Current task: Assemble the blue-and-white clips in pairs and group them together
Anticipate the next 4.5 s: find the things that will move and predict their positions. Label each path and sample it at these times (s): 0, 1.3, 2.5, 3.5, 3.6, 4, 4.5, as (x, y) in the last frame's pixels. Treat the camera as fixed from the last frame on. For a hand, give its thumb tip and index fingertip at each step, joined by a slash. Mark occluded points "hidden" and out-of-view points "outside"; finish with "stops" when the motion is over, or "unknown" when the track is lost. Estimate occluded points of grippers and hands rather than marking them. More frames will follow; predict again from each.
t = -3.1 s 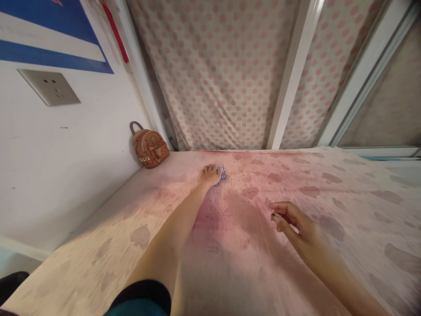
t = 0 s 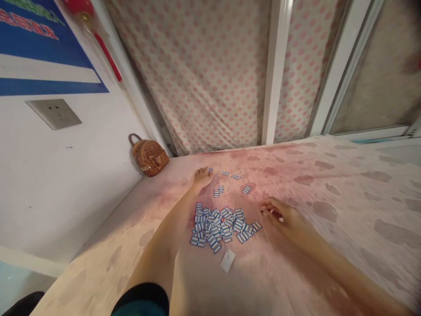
pile of blue-and-white clips: (220, 226) (228, 216) (223, 219) (227, 219) (228, 218) (232, 221) (228, 217)
blue-and-white clip with white back: (228, 261) (228, 261) (230, 256) (237, 217) (237, 217) (235, 204) hidden
left hand: (214, 170)/(212, 166) (222, 216)/(221, 201) (232, 262)/(225, 254) (235, 226)/(231, 210) (230, 218)/(230, 210) (231, 206)/(230, 206) (247, 240)/(236, 212)
right hand: (264, 209)/(261, 209) (267, 213)/(264, 214) (269, 212)/(267, 216) stops

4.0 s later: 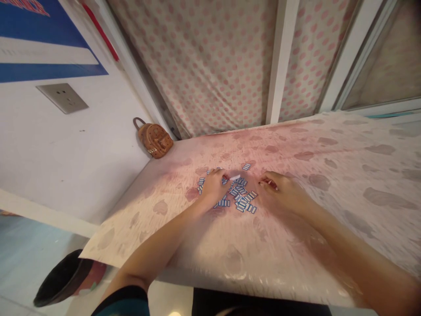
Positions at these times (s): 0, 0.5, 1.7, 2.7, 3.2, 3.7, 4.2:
left hand: (231, 180)/(231, 180) (245, 206)/(236, 185) (239, 194)/(235, 179) (236, 198)/(231, 183) unknown
right hand: (265, 184)/(263, 188) (264, 185)/(261, 188) (268, 179)/(266, 184) (273, 176)/(267, 179) (270, 187)/(264, 192) (242, 189)/(242, 196) (266, 172)/(263, 176)

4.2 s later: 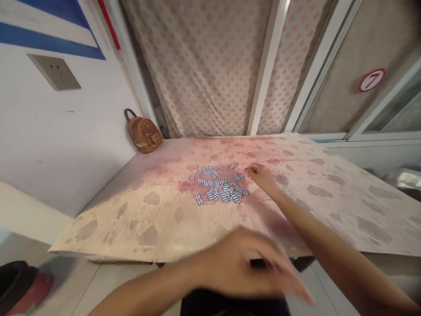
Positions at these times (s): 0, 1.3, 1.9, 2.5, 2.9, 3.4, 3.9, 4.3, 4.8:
blue-and-white striped clip: hidden hidden hidden (230, 161) (238, 157) (242, 156) (239, 159) (227, 164) (229, 165)
right hand: (248, 170)/(246, 173) (240, 164)/(236, 165) (242, 164)/(237, 166) (232, 164)/(234, 168) (240, 160)/(242, 165) (245, 159)/(246, 160) (244, 160)/(244, 159) (234, 165)/(235, 166) (233, 166)/(235, 167)

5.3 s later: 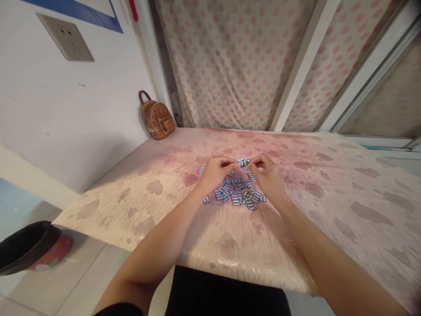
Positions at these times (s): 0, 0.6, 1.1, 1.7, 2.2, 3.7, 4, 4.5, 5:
blue-and-white striped clip: (244, 162) (242, 165) (243, 164) (233, 159) (233, 161) (234, 162) (235, 163) (239, 164) (240, 165)
blue-and-white striped clip: hidden hidden hidden (257, 179) (257, 179) (247, 166) (245, 162) (243, 164) (242, 165)
left hand: (242, 164)/(240, 167) (240, 165)/(238, 169) (241, 165)/(239, 165) (228, 160)/(229, 162) (229, 162)/(229, 163) (229, 163)/(230, 164) (231, 164)/(232, 165) (234, 165)/(234, 166) (236, 165)/(236, 166)
right hand: (250, 164)/(252, 166) (246, 165)/(249, 165) (247, 164)/(249, 168) (262, 172)/(263, 173) (259, 175)/(258, 176) (255, 167)/(255, 170) (252, 163)/(253, 167) (250, 166)/(252, 169) (249, 166)/(251, 169)

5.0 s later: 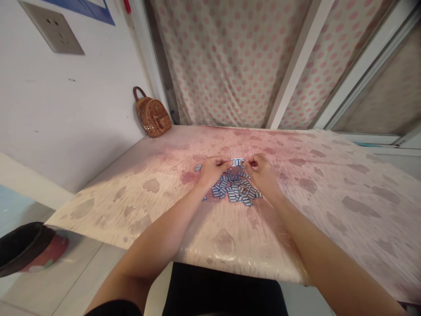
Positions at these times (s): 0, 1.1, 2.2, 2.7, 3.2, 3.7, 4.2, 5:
blue-and-white striped clip: hidden (252, 178) (251, 175) (249, 157) (240, 164) (240, 164) hidden hidden
right hand: (246, 163)/(247, 166) (255, 176)/(258, 177) (255, 177)/(255, 177) (255, 158)/(249, 158) (245, 165)/(248, 167) (244, 166)/(247, 169) (239, 170)/(235, 158) (243, 164)/(243, 174)

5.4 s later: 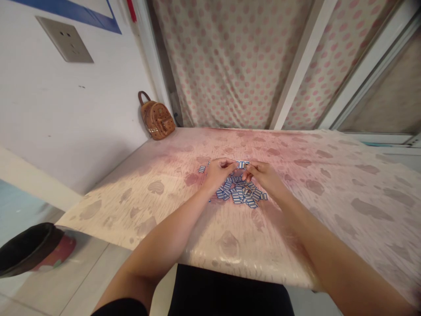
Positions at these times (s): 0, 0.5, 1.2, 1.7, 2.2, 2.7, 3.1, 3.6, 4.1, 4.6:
blue-and-white striped clip: (242, 164) (232, 159) (238, 165) (243, 165) stops
blue-and-white striped clip: hidden (244, 178) (243, 165) (245, 165) (244, 164) hidden hidden hidden hidden hidden
left hand: (237, 164)/(238, 165) (227, 159)/(228, 160) (235, 164)/(234, 166) (241, 165)/(239, 167) (239, 163)/(238, 166) (240, 163)/(241, 165) (239, 162)/(239, 165) (239, 163)/(239, 166) (240, 164)/(240, 166) (238, 162)/(239, 165)
right hand: (243, 165)/(244, 174) (248, 179)/(251, 178) (251, 164)/(250, 161) (249, 164)/(251, 162) (250, 164)/(251, 163) (247, 159)/(247, 166) (244, 161)/(245, 170) (244, 166)/(243, 170) (242, 169)/(238, 163) (249, 157)/(245, 168)

